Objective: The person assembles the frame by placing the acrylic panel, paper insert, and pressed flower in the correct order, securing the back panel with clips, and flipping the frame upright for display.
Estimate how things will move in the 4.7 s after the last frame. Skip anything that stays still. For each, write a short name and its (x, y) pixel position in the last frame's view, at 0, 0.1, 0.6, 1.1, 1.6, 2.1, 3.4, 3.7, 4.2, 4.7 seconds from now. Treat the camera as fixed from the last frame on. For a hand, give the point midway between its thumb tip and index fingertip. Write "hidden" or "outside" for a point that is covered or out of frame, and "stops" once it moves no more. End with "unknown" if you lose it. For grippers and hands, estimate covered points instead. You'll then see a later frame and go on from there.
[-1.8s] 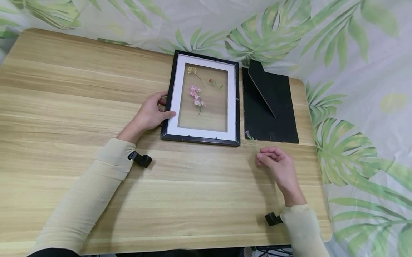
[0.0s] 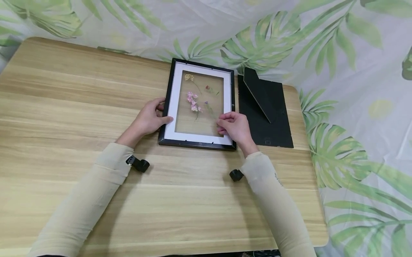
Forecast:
black back panel with stand: (265, 111) (265, 111) (265, 111) (265, 111) (265, 111) (264, 112) (262, 111) (263, 113) (270, 118) (271, 117)
right hand: (211, 120) (211, 121) (223, 125) (267, 128) (281, 136) (278, 137) (274, 135) (277, 135) (286, 142) (289, 143)

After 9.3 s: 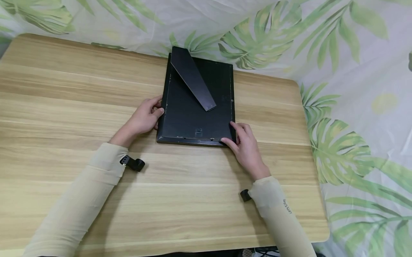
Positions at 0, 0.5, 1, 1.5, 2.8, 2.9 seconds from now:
right hand: (219, 130) (216, 132) (213, 138) (213, 137) (225, 126) (225, 126)

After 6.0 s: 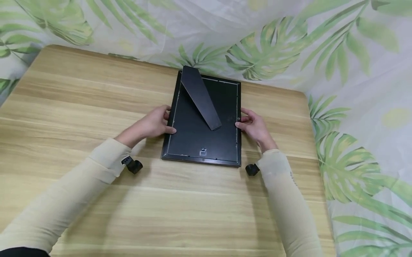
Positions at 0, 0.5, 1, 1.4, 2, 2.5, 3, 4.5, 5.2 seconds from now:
left hand: (167, 119) (166, 95) (171, 88) (173, 91) (170, 92) (169, 96) (169, 96) (184, 79) (181, 63)
right hand: (230, 115) (230, 116) (230, 117) (230, 116) (231, 116) (202, 120) stops

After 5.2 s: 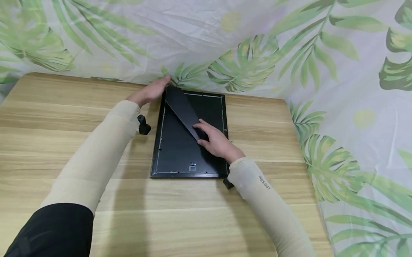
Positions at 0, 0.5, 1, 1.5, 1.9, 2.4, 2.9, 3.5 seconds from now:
left hand: (164, 80) (162, 93) (162, 96) (159, 95) (156, 97) (161, 102) stops
right hand: (189, 133) (190, 131) (190, 132) (189, 132) (189, 134) (188, 134) (197, 113) (196, 100)

